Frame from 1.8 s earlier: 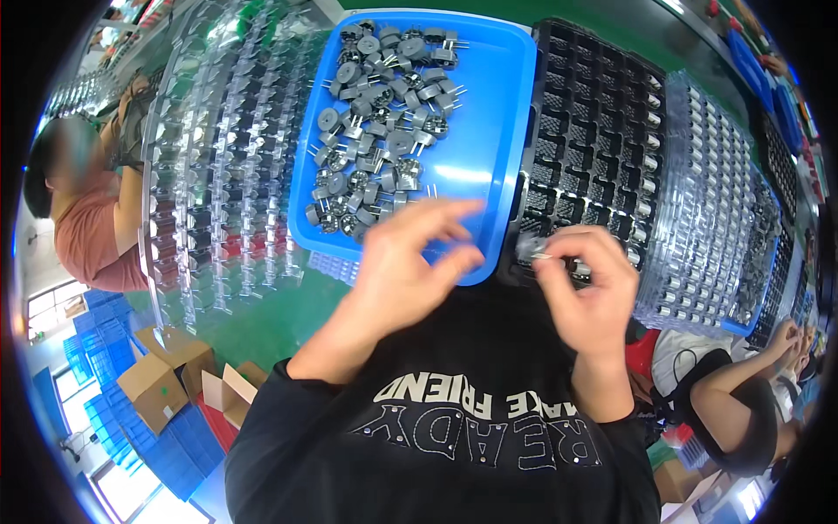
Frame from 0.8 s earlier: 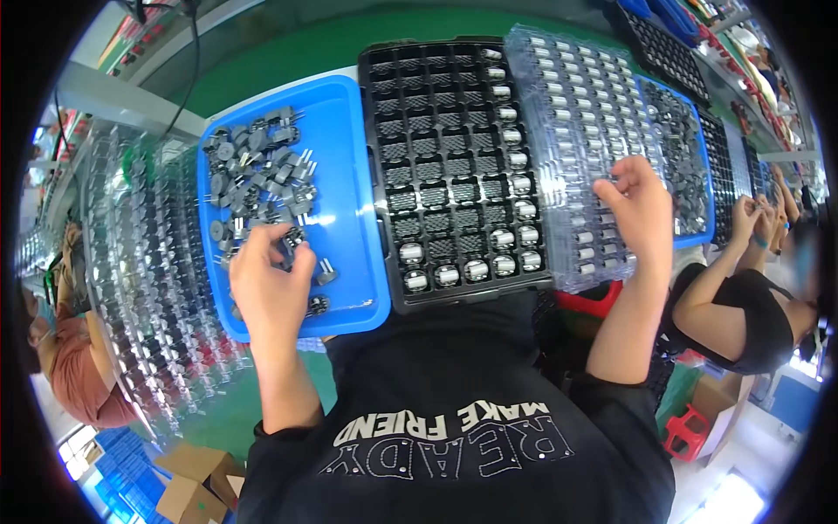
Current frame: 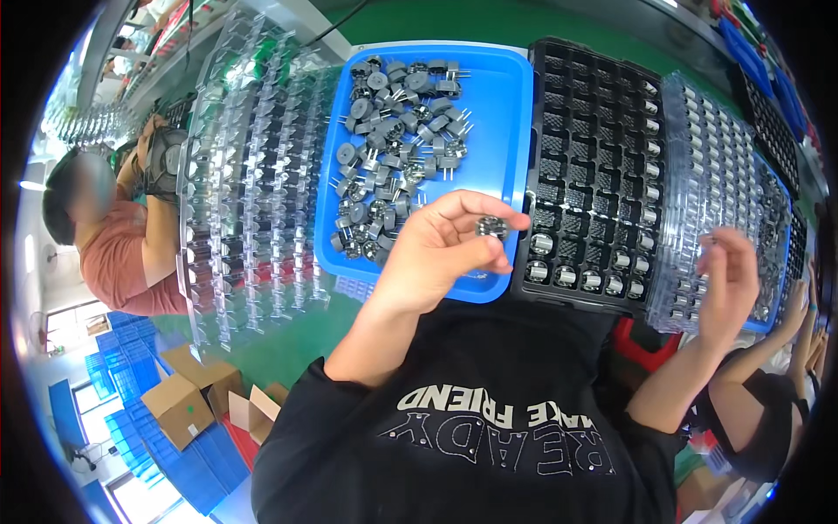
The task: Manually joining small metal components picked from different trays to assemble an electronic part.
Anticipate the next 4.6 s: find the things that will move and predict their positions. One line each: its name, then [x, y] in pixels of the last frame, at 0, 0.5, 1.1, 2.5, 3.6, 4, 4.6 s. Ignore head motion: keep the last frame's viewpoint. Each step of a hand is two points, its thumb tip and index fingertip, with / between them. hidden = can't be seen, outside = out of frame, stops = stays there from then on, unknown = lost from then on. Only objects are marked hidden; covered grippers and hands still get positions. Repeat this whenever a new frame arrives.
gray round pronged base: [492, 228] [522, 236] [537, 261] [575, 226] stops
small silver metal cylinder: [706, 241] [559, 260] [548, 273] hidden hidden hidden hidden
gray round pronged base: hidden hidden hidden [467, 237] [518, 248] [519, 257] [522, 262]
small silver metal cylinder: hidden hidden hidden hidden [548, 262] [534, 266] [528, 260]
left hand: [497, 243]/[507, 215] [498, 221]/[527, 204] [520, 267]/[537, 221] [480, 248]/[480, 220] [513, 267]/[527, 217] [515, 276]/[529, 229] [523, 283]/[524, 238]
right hand: [709, 249]/[705, 240] [550, 272]/[564, 245] [533, 282]/[560, 257] [693, 165]/[709, 167] [543, 271]/[555, 241] [521, 284]/[536, 248] [534, 276]/[548, 264]

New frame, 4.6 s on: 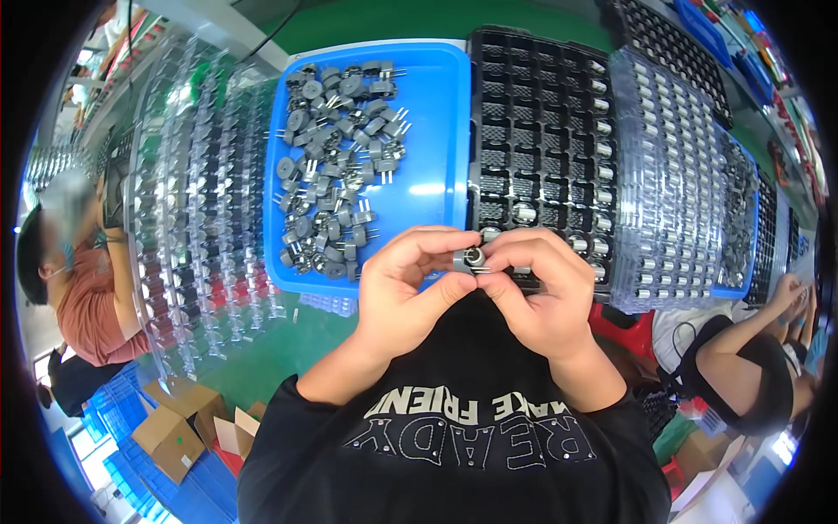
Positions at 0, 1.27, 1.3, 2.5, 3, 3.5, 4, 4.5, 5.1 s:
gray round pronged base: [471, 259] [554, 221] stops
gray round pronged base: hidden [369, 200] [365, 202] [478, 254] [482, 267] [479, 272] [568, 214] [549, 202] [527, 189]
left hand: [472, 282]/[470, 235] [369, 201]/[387, 178] [373, 206]/[391, 185] [471, 271]/[484, 220] [478, 287]/[493, 237] [481, 293]/[484, 244] [422, 186]/[424, 145] [403, 201]/[406, 178] [368, 195]/[377, 171]
right hand: [483, 273]/[497, 260] [645, 134]/[650, 134] [646, 137]/[649, 134] [475, 282]/[500, 243] [478, 294]/[503, 254] [483, 284]/[502, 272] [577, 224]/[581, 223] [526, 189]/[525, 183] [613, 176]/[623, 169]

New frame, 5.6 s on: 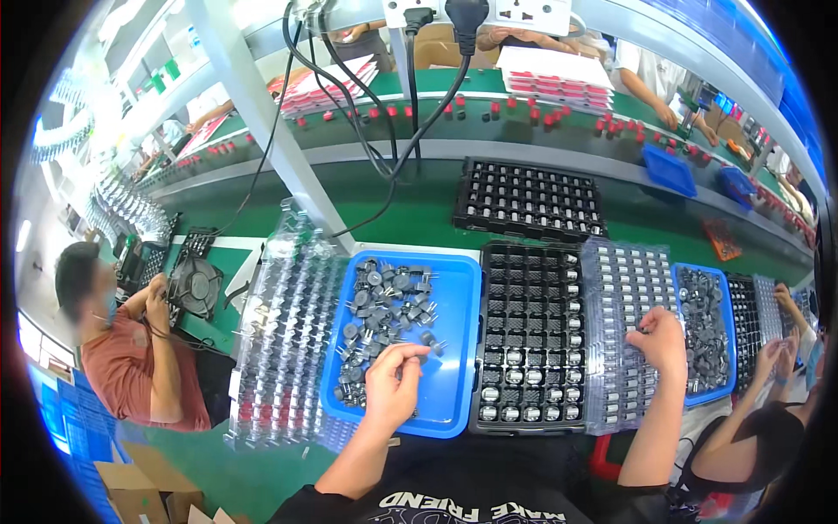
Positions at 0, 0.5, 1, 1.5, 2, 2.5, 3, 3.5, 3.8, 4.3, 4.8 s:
gray round pronged base: hidden [409, 369] [428, 360] [446, 368] [465, 372] [467, 387] [490, 387] [533, 359] stops
small silver metal cylinder: hidden hidden hidden hidden [538, 371] [479, 394] hidden hidden hidden hidden hidden
left hand: [415, 361]/[423, 353] [426, 371]/[420, 355] [429, 363]/[433, 349] [448, 372]/[452, 359] [457, 374]/[473, 353] [464, 396]/[476, 368] [466, 398]/[464, 364] [428, 364]/[434, 345] [436, 354]/[439, 345] [503, 372]/[520, 354] [453, 354]/[459, 343]
right hand: [632, 338]/[646, 330] [635, 331]/[644, 327] [635, 342]/[638, 330] [631, 332]/[631, 321] [546, 375]/[552, 357] [473, 404]/[482, 383] [508, 390]/[513, 383] [546, 361]/[546, 348] [625, 319]/[636, 312] [633, 320]/[635, 310] [588, 351]/[589, 341]

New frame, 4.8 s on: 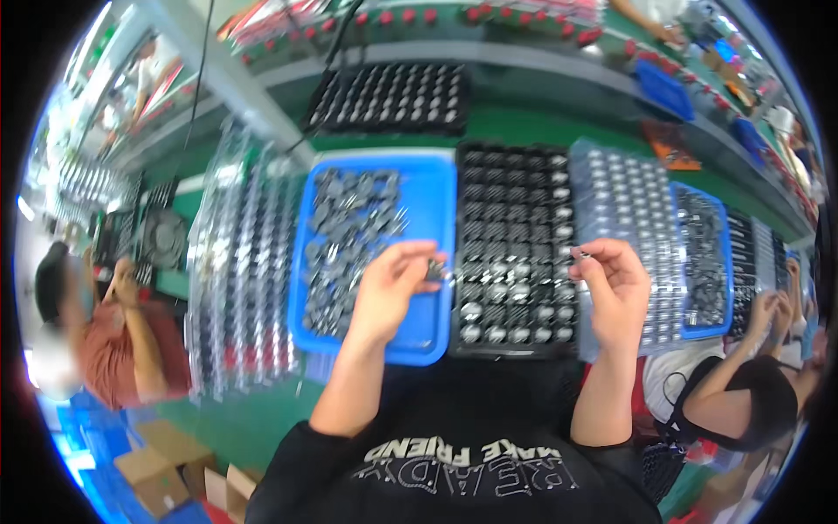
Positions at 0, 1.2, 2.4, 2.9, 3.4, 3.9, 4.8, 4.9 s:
gray round pronged base: [433, 270] [450, 314] [542, 288] stops
small silver metal cylinder: [580, 257] [459, 314] hidden hidden hidden hidden hidden hidden
orange slotted fixture plate: [670, 145] [670, 145] [651, 134] [624, 120] [593, 101] [436, 244] [426, 249] [435, 247]
left hand: [427, 262]/[434, 250] [447, 331]/[452, 288] [377, 332]/[378, 306] [374, 319]/[373, 299] [399, 302]/[379, 267] [454, 325]/[414, 250] [395, 304]/[397, 284] [388, 300]/[389, 276]
right hand: [581, 260]/[582, 248] [457, 331]/[470, 316] [688, 138]/[680, 142] [643, 132]/[640, 121] [630, 110]/[617, 103] [481, 219]/[482, 191] [472, 224]/[472, 197] [483, 229]/[478, 199]

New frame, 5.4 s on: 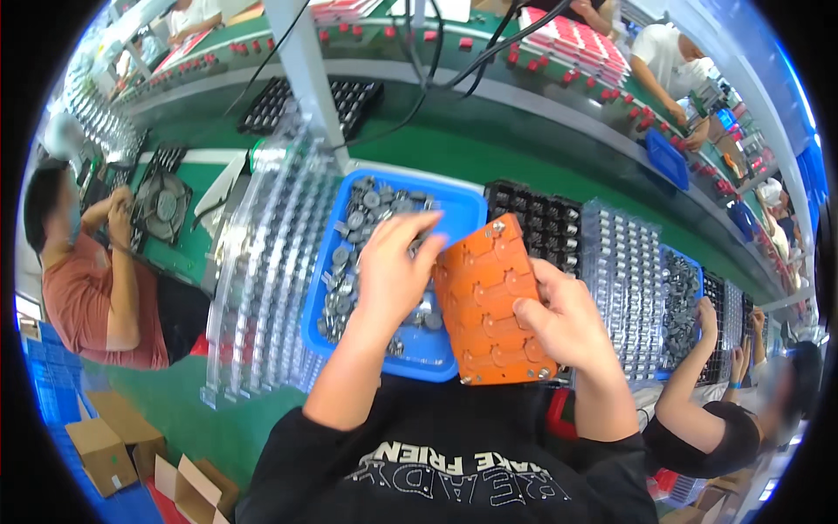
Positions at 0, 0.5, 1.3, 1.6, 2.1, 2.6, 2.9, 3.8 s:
orange slotted fixture plate: [492, 304] [561, 86] [522, 77] [544, 82] [588, 114] hidden hidden hidden
gray round pronged base: hidden hidden hidden hidden hidden [397, 326] [455, 332] [463, 352]
left hand: [435, 238]/[435, 216] [401, 320]/[379, 278] [403, 335]/[390, 294] [428, 334]/[422, 314] [382, 310]/[381, 293] [389, 335]/[388, 306] [440, 338]/[452, 308] [458, 364]/[466, 334]
right hand: [526, 303]/[513, 270] [599, 99]/[594, 101] [546, 82]/[546, 78] [578, 97]/[578, 97] [712, 255]/[707, 229] [593, 353]/[608, 349] [605, 356]/[607, 355] [465, 370]/[479, 348]

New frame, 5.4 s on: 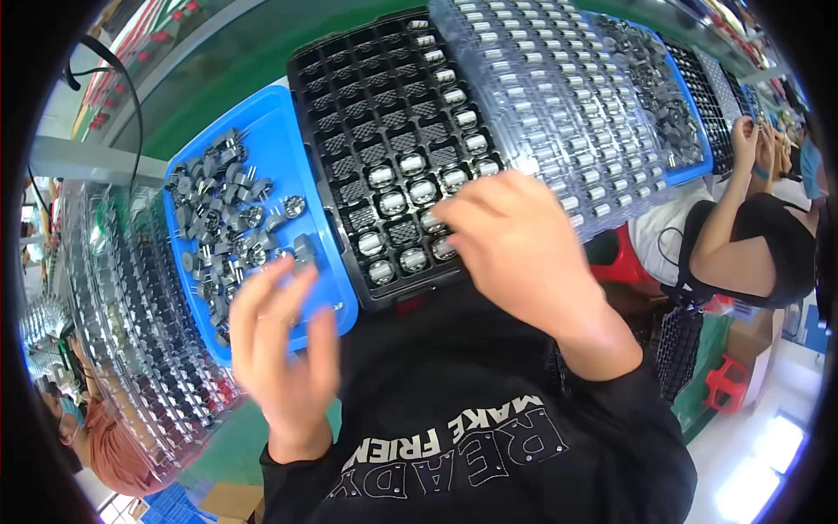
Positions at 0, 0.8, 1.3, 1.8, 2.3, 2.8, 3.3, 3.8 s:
gray round pronged base: hidden [257, 278] [332, 309] [333, 324] [339, 324] [335, 328] [342, 338] [347, 340]
small silver metal cylinder: hidden [586, 195] [370, 303] [346, 328] [350, 327] [351, 332] [353, 337] [354, 342]
left hand: [327, 320]/[315, 290] [251, 290]/[246, 256] [311, 312]/[338, 289] [302, 316]/[341, 303] [310, 316]/[348, 304] [313, 324]/[345, 307] [304, 344]/[358, 315] [322, 358]/[355, 319]
right hand: [478, 229]/[471, 212] [593, 198]/[585, 189] [375, 321]/[363, 293] unknown

